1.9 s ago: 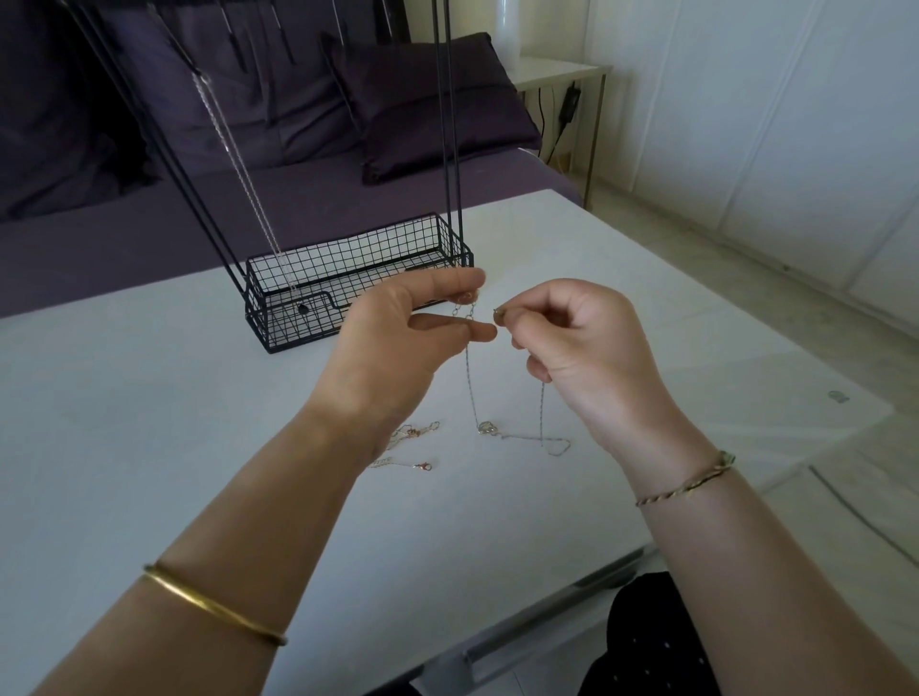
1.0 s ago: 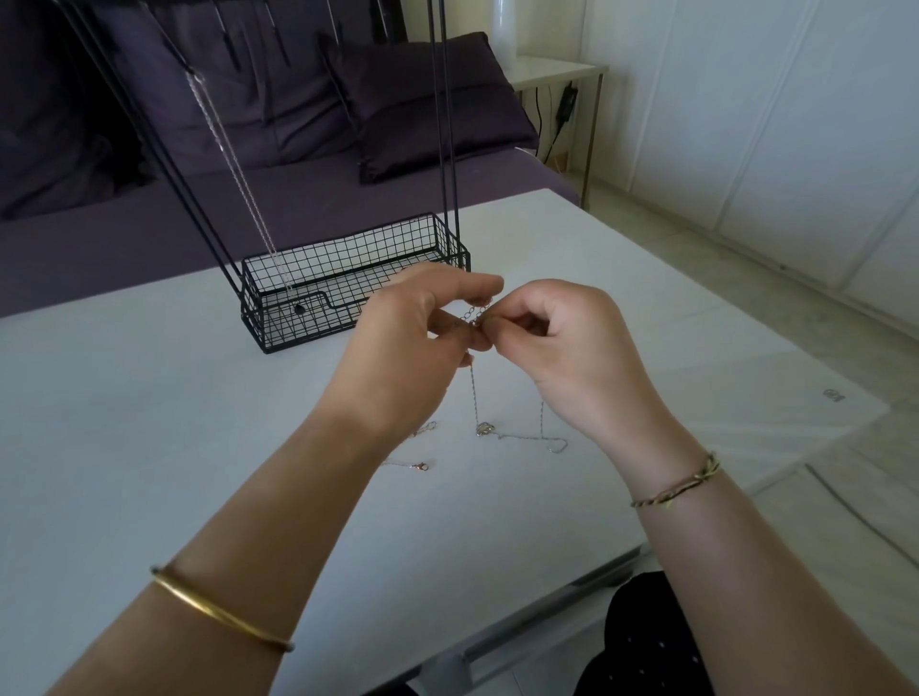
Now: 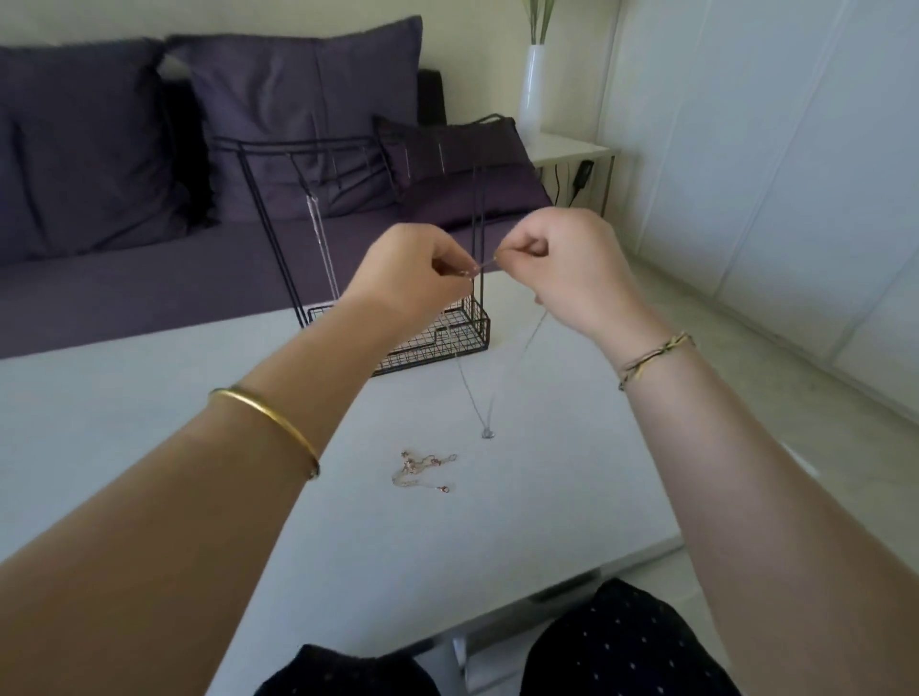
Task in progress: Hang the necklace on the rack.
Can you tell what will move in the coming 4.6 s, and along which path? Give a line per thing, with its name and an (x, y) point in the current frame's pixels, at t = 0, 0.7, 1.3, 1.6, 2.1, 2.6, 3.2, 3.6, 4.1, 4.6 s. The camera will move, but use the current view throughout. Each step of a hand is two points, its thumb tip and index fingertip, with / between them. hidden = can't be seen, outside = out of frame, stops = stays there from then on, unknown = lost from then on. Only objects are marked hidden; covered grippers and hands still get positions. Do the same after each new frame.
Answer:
silver pendant necklace: (468, 385) (359, 244) (344, 234) (349, 236) (347, 249) (360, 255) (369, 241) (379, 253) stops
left hand: (466, 276)/(480, 267) (342, 159)/(350, 165) (318, 123)/(327, 122) (315, 133)/(328, 127) (320, 158)/(339, 154) (337, 185)/(334, 164) (320, 196)/(313, 166) (335, 294)/(339, 287) (341, 313)/(348, 311) (396, 438)/(395, 437)
right hand: (504, 247)/(501, 260) (413, 155)/(412, 163) (391, 142)/(383, 145) (393, 156)/(389, 167) (401, 201)/(400, 214) (401, 212)/(395, 226) (416, 231)/(412, 244) (384, 325)/(394, 317) (378, 303)/(378, 313) (438, 383)/(431, 387)

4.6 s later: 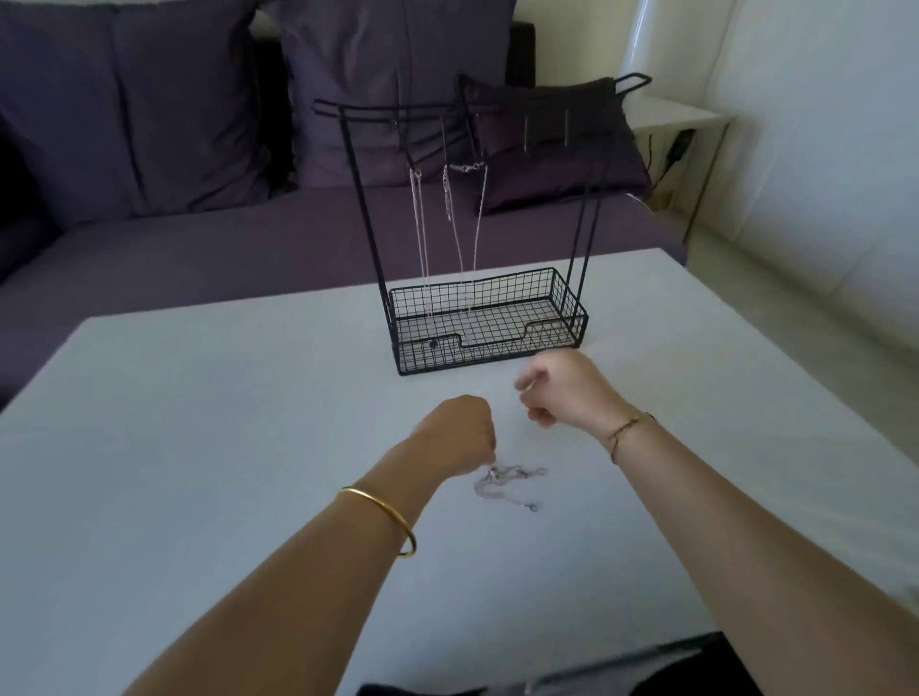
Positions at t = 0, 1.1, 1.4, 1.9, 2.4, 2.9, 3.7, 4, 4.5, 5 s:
rose gold chain necklace: (503, 481) (604, 472) (598, 482) (521, 479) (541, 482) (559, 483) (582, 495) (579, 487) (571, 477) (535, 467)
left hand: (485, 449)/(483, 446) (475, 410)/(486, 414) (442, 392)/(453, 398) (374, 418)/(367, 414) (364, 435)/(352, 422) (471, 421)/(465, 407) (608, 458)/(618, 456) (589, 446)/(605, 445) (576, 441)/(590, 438) (520, 432)/(529, 428)
right hand: (534, 392)/(525, 396) (621, 448)/(619, 473) (589, 446)/(588, 453) (591, 494)/(572, 474) (613, 492)/(603, 488) (613, 444)/(598, 455) (620, 416)/(604, 421) (631, 410)/(620, 408) (638, 401)/(626, 399) (672, 420)/(661, 411)

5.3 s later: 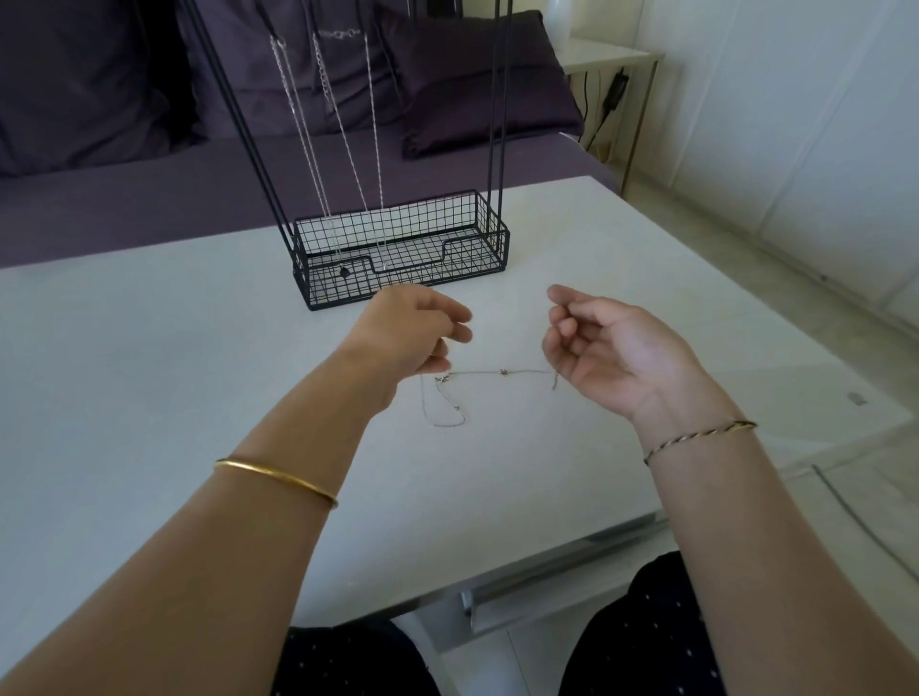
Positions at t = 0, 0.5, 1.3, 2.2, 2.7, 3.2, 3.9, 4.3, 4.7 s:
rose gold chain necklace: (459, 375) (473, 408) (468, 377) (502, 397) (501, 393) (487, 393) (496, 392) (492, 390) (488, 387)
left hand: (438, 329)/(467, 319) (514, 363)/(533, 361) (449, 281)/(464, 289) (481, 333)/(492, 333) (479, 331)/(487, 324) (484, 317)/(496, 315) (485, 311)/(495, 317) (480, 311)/(487, 322) (471, 303)/(479, 312)
right hand: (561, 309)/(544, 295) (542, 277)/(510, 272) (491, 340)/(491, 339) (517, 299)/(518, 303) (533, 302)/(521, 282) (505, 311)/(490, 312) (506, 313)/(506, 312) (498, 310)/(493, 312) (495, 301)/(489, 313)

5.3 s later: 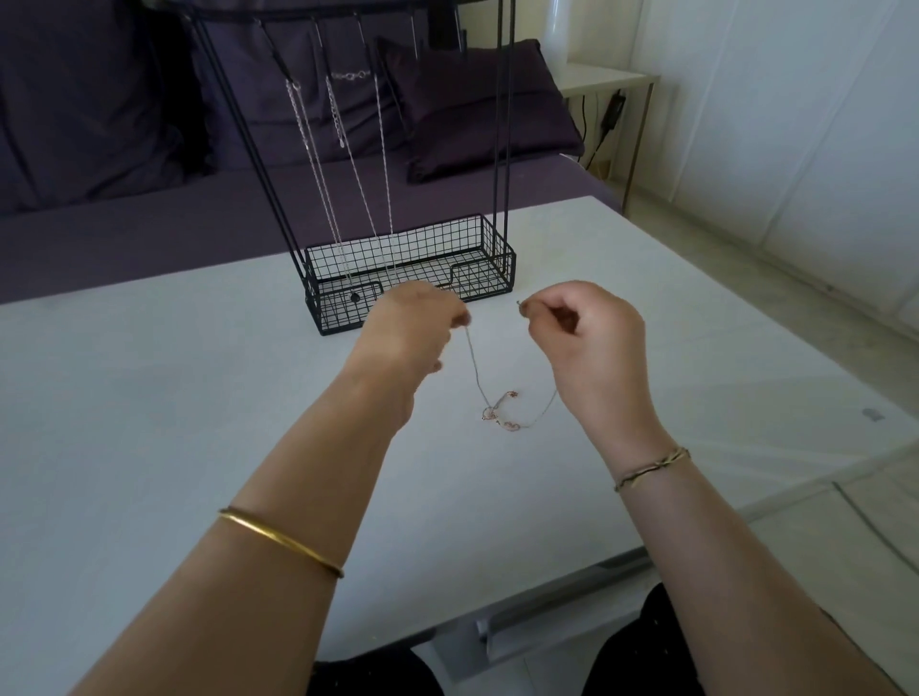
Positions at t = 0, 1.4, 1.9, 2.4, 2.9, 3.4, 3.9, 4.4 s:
rose gold chain necklace: (501, 412) (445, 405) (503, 405) (518, 404) (496, 410) stops
left hand: (450, 307)/(465, 314) (391, 309)/(405, 284) (385, 339)/(417, 326) (406, 315)/(425, 303) (428, 327)/(462, 311) (426, 334)/(467, 314) stops
right hand: (538, 310)/(525, 319) (428, 360)/(422, 370) (486, 326)/(477, 334) (512, 335)/(504, 343) (481, 327)/(467, 339) (482, 329)/(468, 343) (478, 333)/(463, 343) (482, 338)/(480, 348)

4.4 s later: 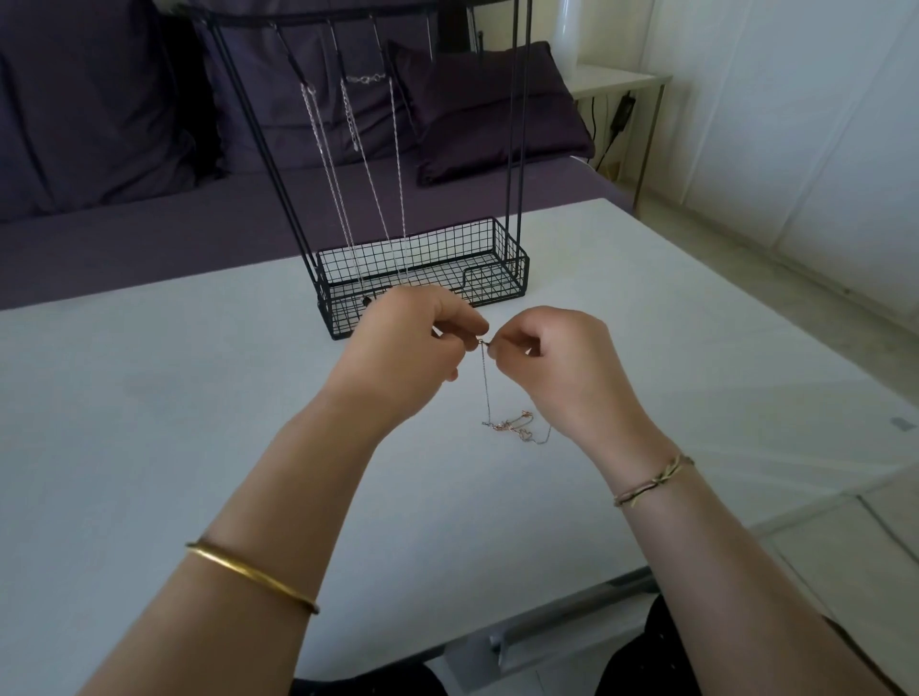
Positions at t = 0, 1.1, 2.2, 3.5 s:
rose gold chain necklace: (510, 419) (534, 359) (415, 112) (463, 73)
left hand: (440, 335)/(489, 321) (459, 140)/(464, 157) outside (432, 65)/(413, 62)
right hand: (498, 344)/(495, 354) (554, 139)/(558, 141) (524, 14)/(510, 29) (502, 100)/(498, 113)

